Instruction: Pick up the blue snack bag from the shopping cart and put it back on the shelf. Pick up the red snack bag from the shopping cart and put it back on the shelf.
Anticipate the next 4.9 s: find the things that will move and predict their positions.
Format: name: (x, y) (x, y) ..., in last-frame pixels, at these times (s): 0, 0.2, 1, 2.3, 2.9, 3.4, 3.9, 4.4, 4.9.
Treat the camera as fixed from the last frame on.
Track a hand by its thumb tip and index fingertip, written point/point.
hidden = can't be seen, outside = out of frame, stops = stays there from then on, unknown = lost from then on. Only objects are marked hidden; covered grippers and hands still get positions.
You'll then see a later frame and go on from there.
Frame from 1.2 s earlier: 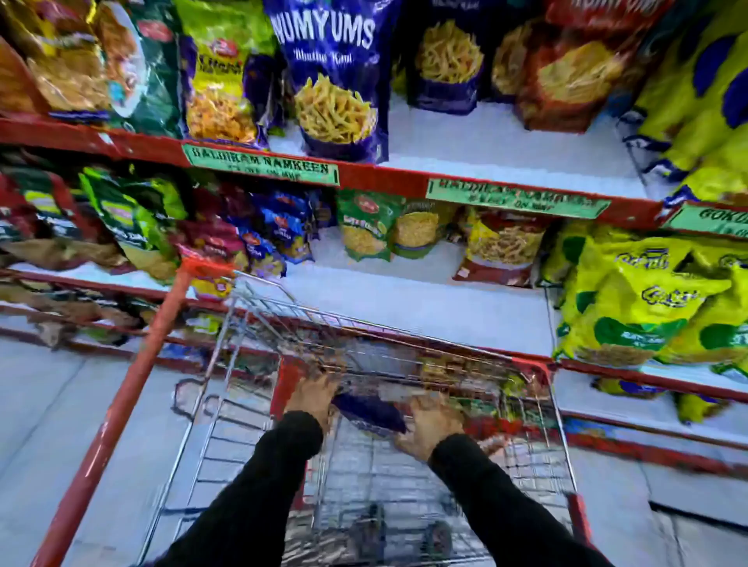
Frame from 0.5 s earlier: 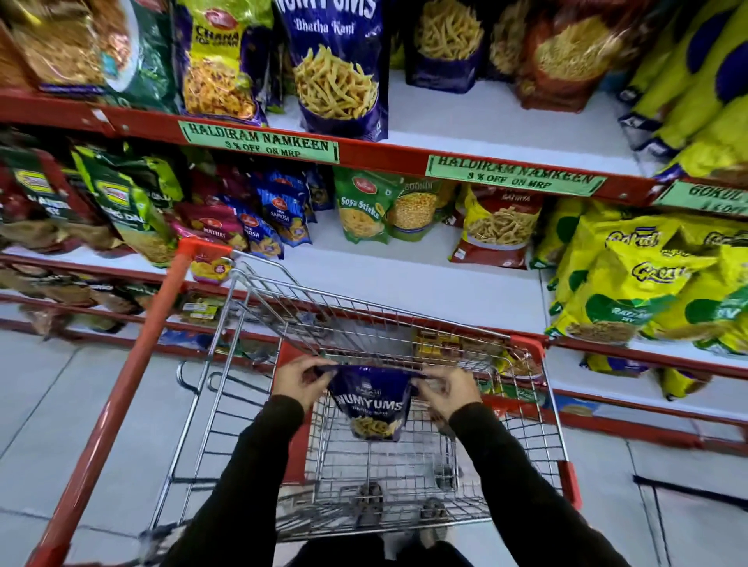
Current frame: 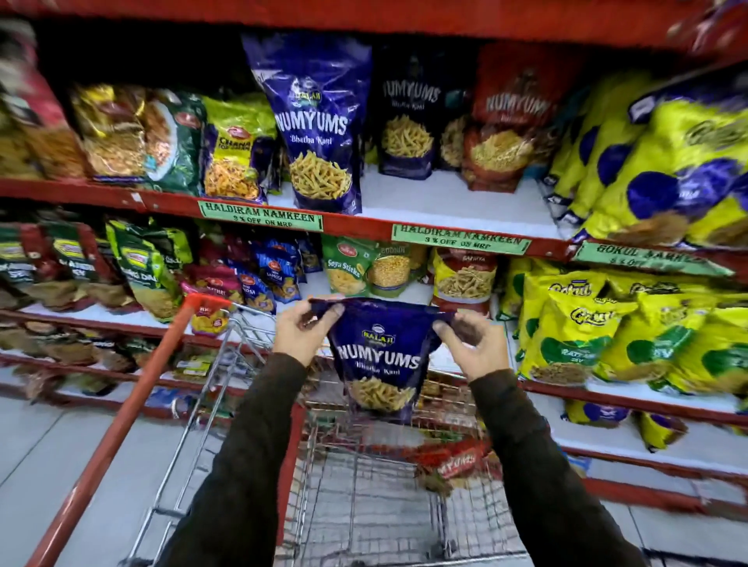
blue Numyums snack bag: (380, 357) (410, 297) (444, 134) (417, 140) stops
red Numyums snack bag: (450, 463) (450, 463) (450, 463) (450, 463) (450, 463) (450, 463) (451, 453) (455, 432) (481, 339)
left hand: (338, 310)/(339, 304) (361, 239)/(358, 242) (408, 58)/(402, 62) (390, 184)/(373, 154) (395, 200)/(398, 188) (404, 367)/(415, 350) (413, 457)/(422, 444) (421, 415)/(417, 416) (436, 309)/(433, 309)
right hand: (435, 327)/(446, 328) (471, 254)/(477, 253) (504, 63)/(514, 59) (444, 173)/(436, 172) (457, 205)/(455, 195) (497, 390)/(480, 374) (493, 453)/(486, 443) (501, 419)/(502, 421) (540, 321)/(547, 321)

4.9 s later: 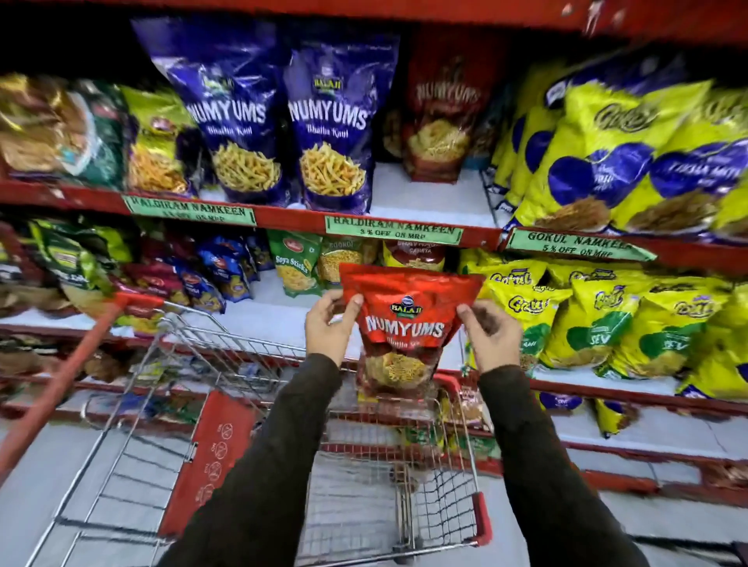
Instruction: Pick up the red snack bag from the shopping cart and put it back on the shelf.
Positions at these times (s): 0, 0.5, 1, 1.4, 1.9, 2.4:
red Numyums snack bag: (404, 330) (461, 159) (464, 141) (459, 124) (455, 130) (455, 138)
left hand: (358, 300)/(354, 300) (406, 107)/(399, 109) (422, 78)/(416, 81) (419, 118)/(401, 97) (418, 180)/(415, 153) (414, 197)/(421, 159)
right hand: (460, 309)/(465, 309) (533, 114)/(534, 112) (523, 83)/(522, 86) (499, 101)/(498, 106) (480, 166)/(468, 164) (474, 185)/(470, 175)

